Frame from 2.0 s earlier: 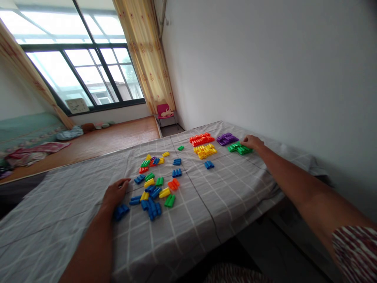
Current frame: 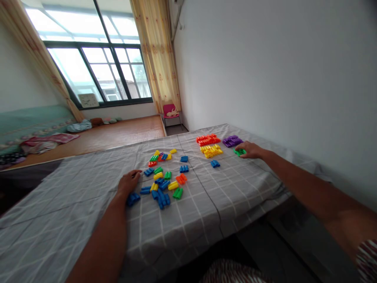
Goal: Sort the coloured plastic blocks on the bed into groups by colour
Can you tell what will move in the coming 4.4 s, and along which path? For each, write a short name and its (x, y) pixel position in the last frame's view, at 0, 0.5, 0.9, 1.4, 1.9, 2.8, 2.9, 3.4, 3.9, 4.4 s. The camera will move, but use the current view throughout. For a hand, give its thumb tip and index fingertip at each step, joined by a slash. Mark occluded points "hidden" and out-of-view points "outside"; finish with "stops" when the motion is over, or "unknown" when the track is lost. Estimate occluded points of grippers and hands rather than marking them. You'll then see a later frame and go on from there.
green block: (154, 159) (154, 159) (154, 159) (152, 160) (215, 144) (238, 151) hidden hidden hidden hidden
green block: (158, 171) (158, 171) (158, 171) (158, 171) (158, 171) (158, 171) (158, 171) (158, 171) (162, 168) (246, 137)
right hand: (241, 156)/(235, 151) (225, 154)/(219, 150) (168, 164)/(162, 163) (156, 160)/(153, 160) (219, 146)/(217, 142) (240, 151)/(240, 150) (238, 153)/(238, 152) (172, 172)/(167, 171) (165, 169)/(163, 166) (246, 138)/(247, 138)

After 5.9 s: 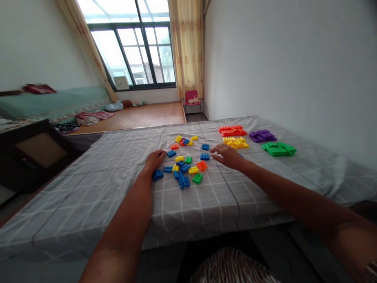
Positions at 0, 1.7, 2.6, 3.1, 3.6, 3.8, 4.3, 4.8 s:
green block: (197, 178) (197, 178) (202, 168) (272, 143) hidden hidden hidden hidden
blue block: (206, 147) (206, 147) (206, 147) (206, 147) (206, 147) (206, 147) (203, 142) (252, 144)
right hand: (214, 155)/(211, 152) (259, 145)/(251, 139) (206, 169)/(198, 170) (276, 146)/(264, 138) unknown

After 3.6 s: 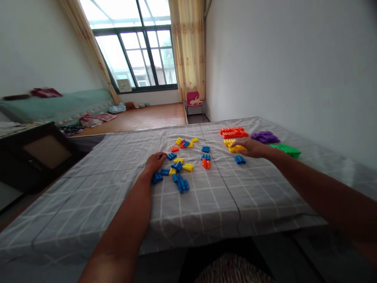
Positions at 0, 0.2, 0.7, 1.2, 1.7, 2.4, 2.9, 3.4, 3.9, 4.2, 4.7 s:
blue block: (206, 149) (206, 149) (204, 144) (254, 147) (248, 159) stops
blue block: (206, 157) (206, 157) (206, 157) (206, 157) (206, 157) (210, 155) (260, 157) stops
blue block: (178, 167) (178, 167) (178, 167) (178, 167) (178, 167) (178, 167) (178, 167) (178, 167) (177, 165) (207, 155) (228, 160)
left hand: (164, 156)/(166, 155) (162, 156)/(165, 154) (163, 156)/(167, 154) (164, 155)/(166, 155) (164, 156)/(166, 155) (164, 156)/(166, 155) (163, 155)/(165, 154) (165, 158)/(168, 156) (179, 171)/(181, 164) (206, 156)/(205, 151) (230, 163)/(229, 159)

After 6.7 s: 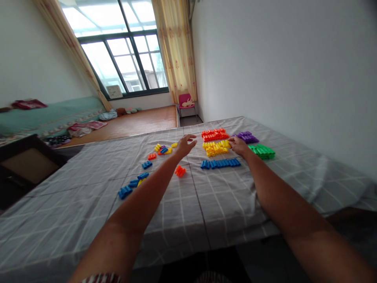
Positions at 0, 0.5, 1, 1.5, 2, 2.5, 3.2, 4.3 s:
yellow block: (161, 177) (161, 177) (164, 174) (201, 148) (222, 139) (222, 144) hidden hidden
yellow block: (169, 151) (169, 151) (169, 151) (169, 151) (169, 151) (169, 151) (169, 150) (214, 139)
left hand: (195, 142)/(196, 139) (145, 159)/(148, 158) (161, 179)/(165, 174) (202, 153)/(200, 148) (187, 150)/(188, 148) (179, 161)/(181, 158) (167, 153)/(170, 148) (213, 140)/(208, 141)
right hand: (229, 143)/(227, 141) (231, 142)/(229, 142) (230, 141)/(227, 138) (213, 147)/(210, 144) (223, 138)/(228, 139) (224, 141)/(226, 141) (227, 137)/(227, 139) (216, 143)/(217, 135)

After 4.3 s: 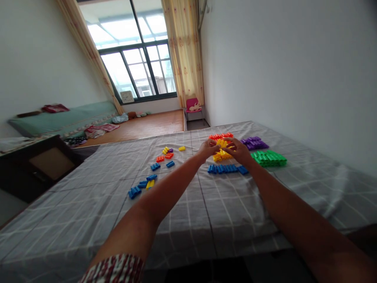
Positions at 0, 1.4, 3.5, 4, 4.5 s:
yellow block: (182, 149) (194, 144) hidden hidden hidden
yellow block: (165, 152) (165, 152) (165, 152) (166, 150) (197, 141)
left hand: (221, 145)/(216, 145) (200, 142)/(198, 139) (206, 145)/(215, 144) (166, 153)/(170, 149) (195, 140)/(195, 138)
right hand: (224, 147)/(225, 139) (234, 149)/(231, 147) unknown

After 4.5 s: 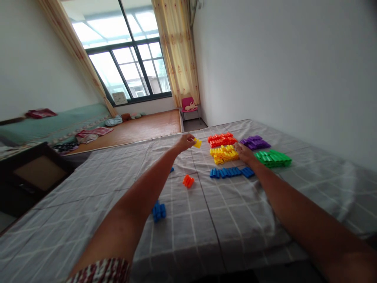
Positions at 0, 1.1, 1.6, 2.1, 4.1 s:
purple block: (169, 155) (169, 155) (169, 155) (169, 155) (213, 132)
left hand: (195, 142)/(194, 140) (204, 144)/(205, 145) (156, 168)/(158, 166) (146, 199)/(156, 190) (214, 135)/(216, 131)

